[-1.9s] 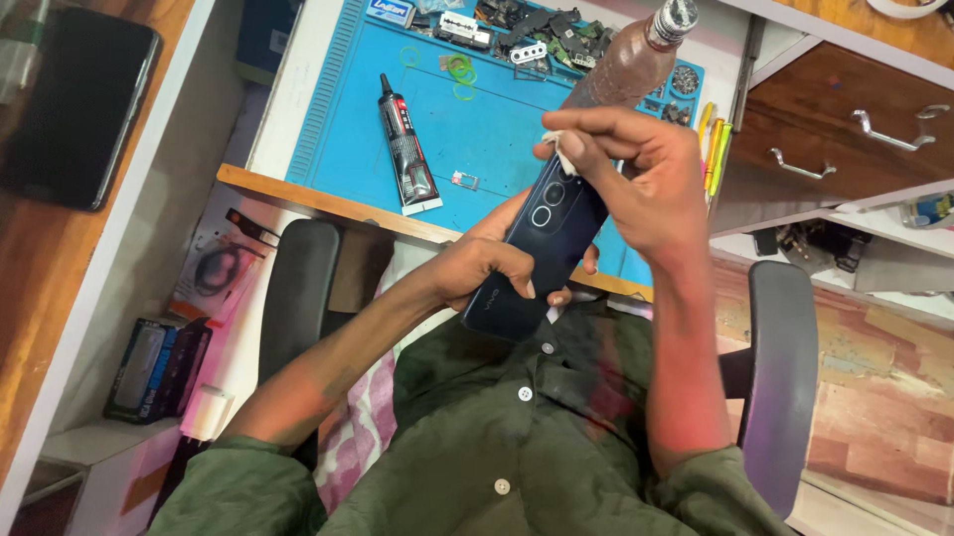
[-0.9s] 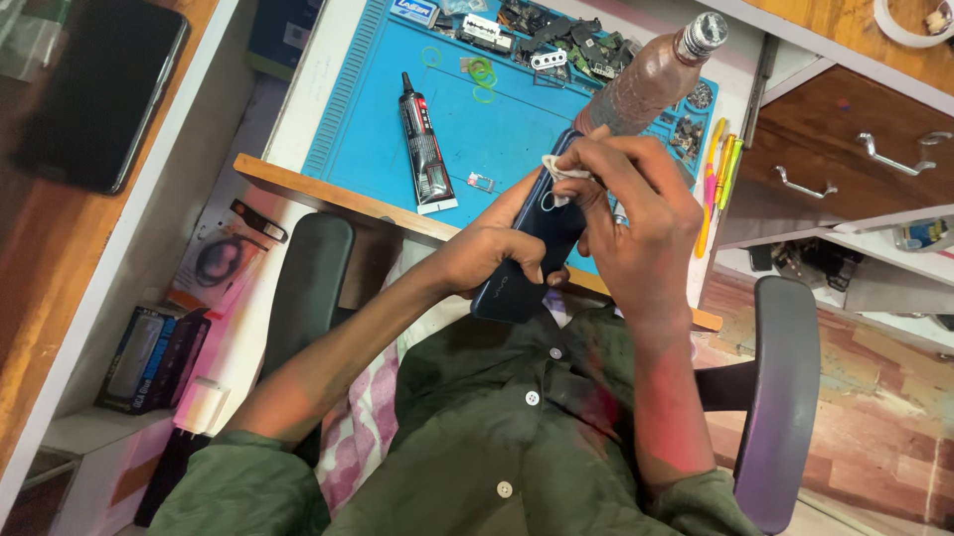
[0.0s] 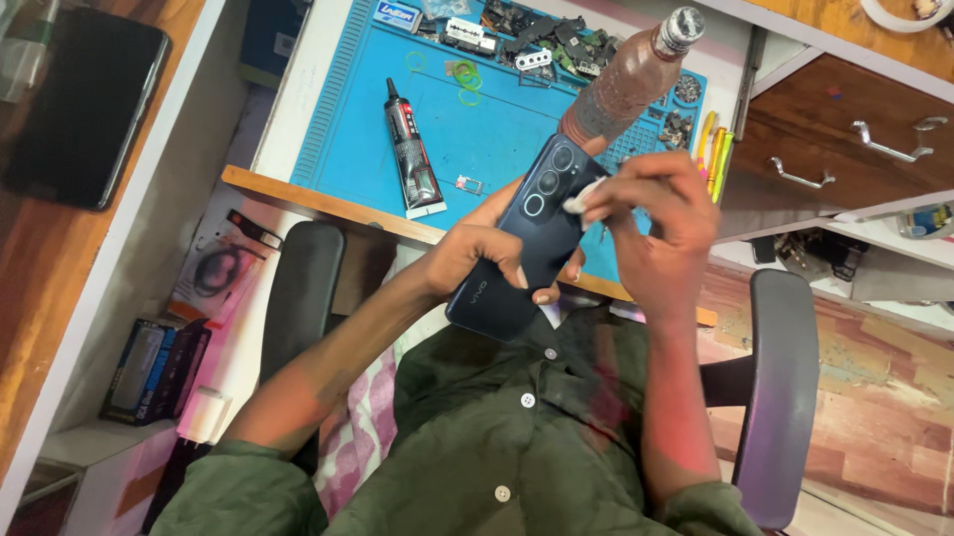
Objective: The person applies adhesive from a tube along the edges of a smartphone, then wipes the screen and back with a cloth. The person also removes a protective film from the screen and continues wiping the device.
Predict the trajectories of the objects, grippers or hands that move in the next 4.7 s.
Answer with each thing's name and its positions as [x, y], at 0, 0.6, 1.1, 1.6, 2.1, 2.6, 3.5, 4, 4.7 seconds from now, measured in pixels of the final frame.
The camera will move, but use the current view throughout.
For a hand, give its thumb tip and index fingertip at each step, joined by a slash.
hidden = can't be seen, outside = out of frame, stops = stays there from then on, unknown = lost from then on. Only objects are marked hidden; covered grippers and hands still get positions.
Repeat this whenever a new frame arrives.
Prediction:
dark blue Vivo smartphone: [528, 240] [533, 234] [534, 235] [533, 234] [553, 229] [578, 225] [544, 236] [541, 253] [543, 255]
small white cloth: [583, 198] [563, 199] [565, 185] [564, 187] [576, 224] [581, 268] [576, 205] [581, 216] [596, 202]
left hand: [510, 278]/[584, 156] [533, 272]/[581, 141] [533, 267]/[577, 142] [535, 275]/[575, 143] [537, 280]/[577, 151] [547, 270]/[602, 163] [542, 278]/[580, 143] [535, 298]/[598, 167] [540, 300]/[608, 162]
right hand: [591, 191]/[590, 183] [570, 202]/[579, 175] [567, 197]/[579, 179] [560, 206]/[575, 187] [573, 225]/[590, 203] [607, 235]/[604, 229] [568, 217]/[591, 193] [579, 238]/[598, 215] [599, 208]/[616, 191]

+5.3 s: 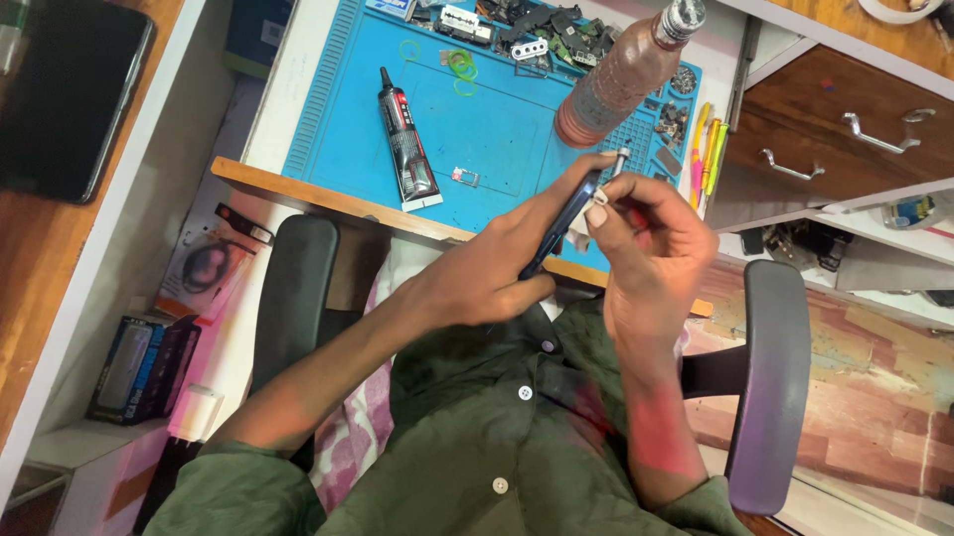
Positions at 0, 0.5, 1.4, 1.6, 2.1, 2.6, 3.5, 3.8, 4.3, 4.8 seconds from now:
dark blue Vivo smartphone: [558, 234] [581, 232] [546, 236] [544, 238] [545, 235] [530, 219] [462, 153] [481, 163] [523, 192] [485, 178]
small white cloth: [586, 222] [599, 259] [606, 174] [581, 176] [603, 168] [573, 156] [488, 231] [465, 258] [563, 128] [499, 277]
left hand: [540, 287]/[591, 154] [546, 291]/[610, 174] [568, 253]/[586, 140] [567, 254]/[577, 127] [556, 201]/[580, 133] [514, 159]/[550, 106] [428, 114]/[442, 44] [446, 128]/[470, 50] [465, 131]/[525, 90] [467, 112]/[497, 94]
right hand: [595, 214]/[607, 192] [630, 229]/[621, 214] [617, 174]/[631, 161] [586, 185]/[591, 166] [609, 177]/[603, 147] [576, 165]/[586, 136] [498, 237]/[490, 210] [489, 247]/[469, 227] [564, 128]/[575, 104] [511, 269]/[520, 249]

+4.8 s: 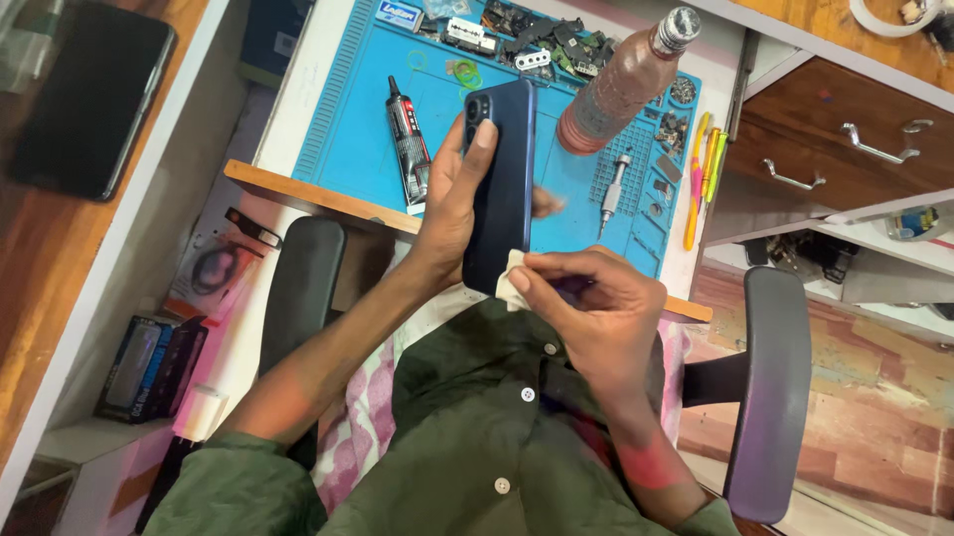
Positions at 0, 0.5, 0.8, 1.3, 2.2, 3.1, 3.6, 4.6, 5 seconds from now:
dark blue Vivo smartphone: [499, 188] [522, 199] [489, 193] [484, 196] [514, 212] [388, 138] [448, 137] [504, 184] [509, 189]
small white cloth: [511, 283] [549, 133] [477, 243] [507, 258] [514, 227] [586, 220] stops
small SIM card tray: hidden hidden hidden hidden hidden hidden [544, 172] [541, 228] [551, 235]
left hand: [484, 125]/[512, 108] [500, 147]/[507, 108] [436, 127]/[492, 106] [448, 133]/[455, 98] [498, 175]/[505, 125] [304, 73]/[379, 13] [472, 154]/[474, 122] [510, 231]/[527, 216] [511, 241]/[530, 222]
right hand: [523, 276]/[532, 256] [555, 130]/[566, 110] [493, 252]/[482, 225] [504, 266]/[516, 240] [534, 229]/[545, 207] [478, 194]/[471, 173] [537, 172]/[541, 165] [555, 221]/[563, 214] [590, 233]/[553, 212]

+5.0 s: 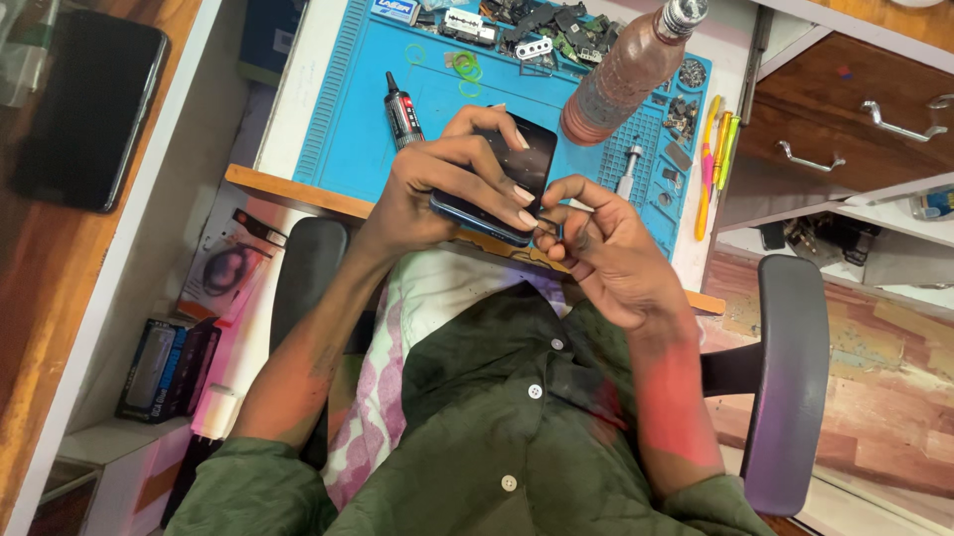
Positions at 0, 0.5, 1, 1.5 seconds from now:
right hand: [584, 221]/[547, 202] [575, 211]/[558, 210] [561, 220]/[533, 177] [547, 217]/[521, 169]

